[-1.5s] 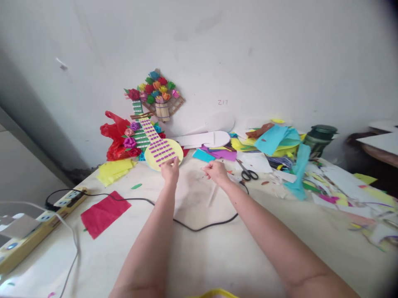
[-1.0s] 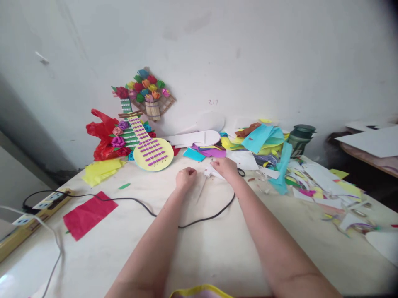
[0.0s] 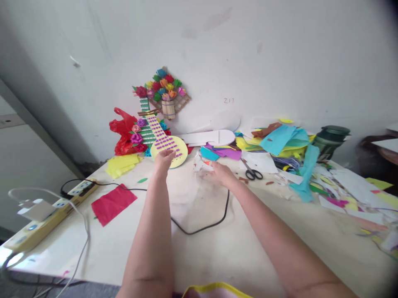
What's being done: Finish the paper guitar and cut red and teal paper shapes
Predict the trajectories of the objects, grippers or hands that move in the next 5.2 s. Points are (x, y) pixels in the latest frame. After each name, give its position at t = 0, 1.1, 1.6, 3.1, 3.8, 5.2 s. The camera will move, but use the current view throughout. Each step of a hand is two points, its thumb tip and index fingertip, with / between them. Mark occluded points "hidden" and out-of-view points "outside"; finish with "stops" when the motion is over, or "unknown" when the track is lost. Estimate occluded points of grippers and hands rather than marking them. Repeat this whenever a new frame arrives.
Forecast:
white hot glue gun: (202, 165) (163, 175) (159, 174) stops
black-handled scissors: (251, 172) (251, 172) (251, 172) (251, 172) (271, 173) (273, 176)
white paper sheet: (261, 162) (261, 162) (261, 162) (261, 162) (265, 158) (268, 159)
left hand: (176, 153)/(174, 153) (155, 154)/(156, 155) (195, 158)/(195, 158) (201, 162)/(203, 164) (232, 171)/(219, 165) (205, 160)/(210, 163)
right hand: (210, 172)/(209, 167) (166, 175)/(166, 173) (201, 161)/(202, 164) (223, 171)/(226, 164) (240, 169)/(244, 164) (243, 166)/(248, 161)

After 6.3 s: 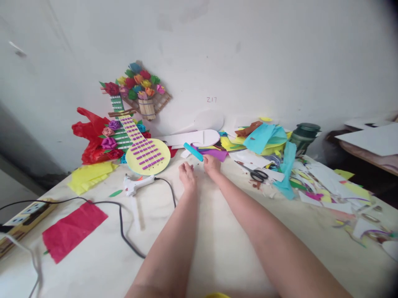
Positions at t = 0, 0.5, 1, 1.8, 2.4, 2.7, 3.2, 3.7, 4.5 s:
teal crepe paper strip: (193, 152) (184, 160) (181, 162) (190, 166) (200, 168) (201, 169) (201, 170) (199, 169) (204, 178)
left hand: (185, 163)/(187, 162) (184, 160)/(186, 164) (179, 163)/(182, 165) (189, 165)/(188, 171) (195, 164)/(194, 173) (196, 164)/(193, 173) (197, 164)/(196, 174) (194, 164)/(195, 172) (204, 166)/(206, 164)
right hand: (205, 158)/(202, 157) (207, 167)/(204, 164) (190, 172)/(191, 166) (221, 165)/(224, 168) (222, 165)/(222, 158) (208, 163)/(205, 170) (206, 166)/(204, 168) (205, 169)/(203, 168) (209, 167)/(210, 168)

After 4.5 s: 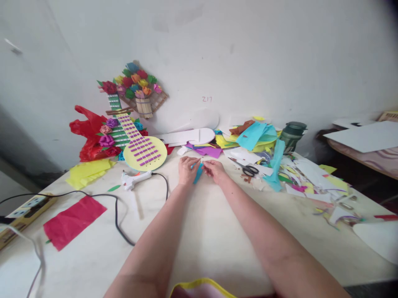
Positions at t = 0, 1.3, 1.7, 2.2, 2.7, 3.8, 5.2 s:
teal crepe paper strip: (198, 172) (198, 175) (198, 175) (198, 175) (196, 176) (199, 171) (184, 158)
left hand: (198, 162)/(200, 160) (199, 163)/(202, 164) (199, 164)/(203, 165) (198, 164)/(201, 167) (197, 164)/(200, 165) (195, 159)/(200, 163) (182, 159)/(182, 167)
right hand: (203, 162)/(204, 164) (201, 163)/(202, 165) (201, 165)/(202, 166) (199, 164)/(202, 166) (198, 164)/(201, 166) (208, 157)/(211, 164) (213, 163)/(216, 158)

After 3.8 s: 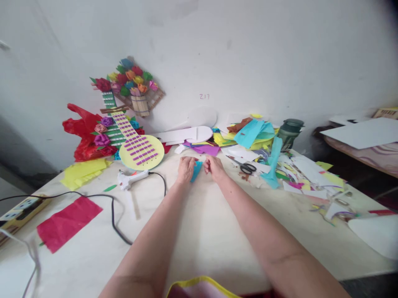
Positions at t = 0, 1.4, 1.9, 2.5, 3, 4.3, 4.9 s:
teal crepe paper strip: (197, 170) (182, 157) (193, 160) (199, 164) (197, 164) stops
left hand: (192, 158)/(198, 162) (179, 157)/(179, 165) (186, 158)/(186, 167) (194, 158)/(194, 164) (193, 158)/(192, 167) (198, 160)/(197, 163) (185, 157)/(185, 159)
right hand: (206, 156)/(208, 162) (211, 161)/(214, 157) (198, 162)/(195, 165) (200, 165)/(200, 167) (200, 163)/(200, 165) (204, 160)/(203, 156) (211, 154)/(208, 155)

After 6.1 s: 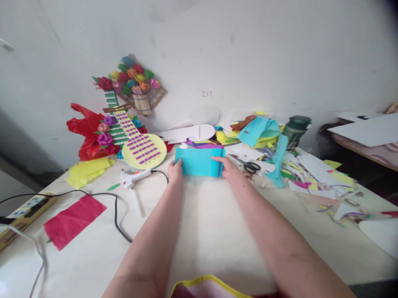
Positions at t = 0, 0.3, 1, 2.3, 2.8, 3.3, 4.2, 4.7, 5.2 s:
teal crepe paper strip: (200, 162) (199, 163) (200, 163) (206, 157) (204, 161) (205, 160) (211, 167) (214, 166) (215, 167)
left hand: (182, 159)/(181, 160) (177, 159)/(177, 162) (177, 160)/(176, 162) (173, 160)/(175, 164) (169, 163)/(170, 167) (169, 163)/(170, 167) (166, 169)/(162, 162) (177, 168)/(177, 162) (177, 172)/(173, 163)
right hand: (212, 157)/(211, 154) (214, 159)/(213, 156) (218, 158)/(216, 156) (237, 148)/(238, 147) (234, 151)/(232, 151) unknown

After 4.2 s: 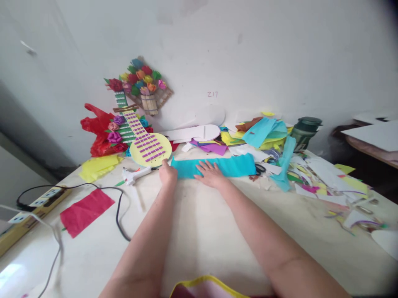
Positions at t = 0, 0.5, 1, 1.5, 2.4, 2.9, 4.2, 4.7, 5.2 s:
red crepe paper piece: (86, 214) (86, 214) (86, 214) (96, 206) (152, 147) (176, 164) (182, 171) stops
left hand: (171, 168)/(167, 161) (181, 167)/(181, 161) (181, 171)/(177, 162) (89, 187)/(91, 187) (132, 146)/(135, 151) (176, 159)/(175, 157) (174, 171)/(169, 174) (172, 174)/(167, 174) (170, 172)/(167, 175)
right hand: (194, 175)/(196, 165) (189, 176)/(189, 164) (183, 178)/(183, 168) (116, 202)/(118, 201) (172, 145)/(166, 146) (191, 159)/(188, 157) (192, 166)/(192, 161) (189, 168)/(191, 162) (189, 169)/(191, 163)

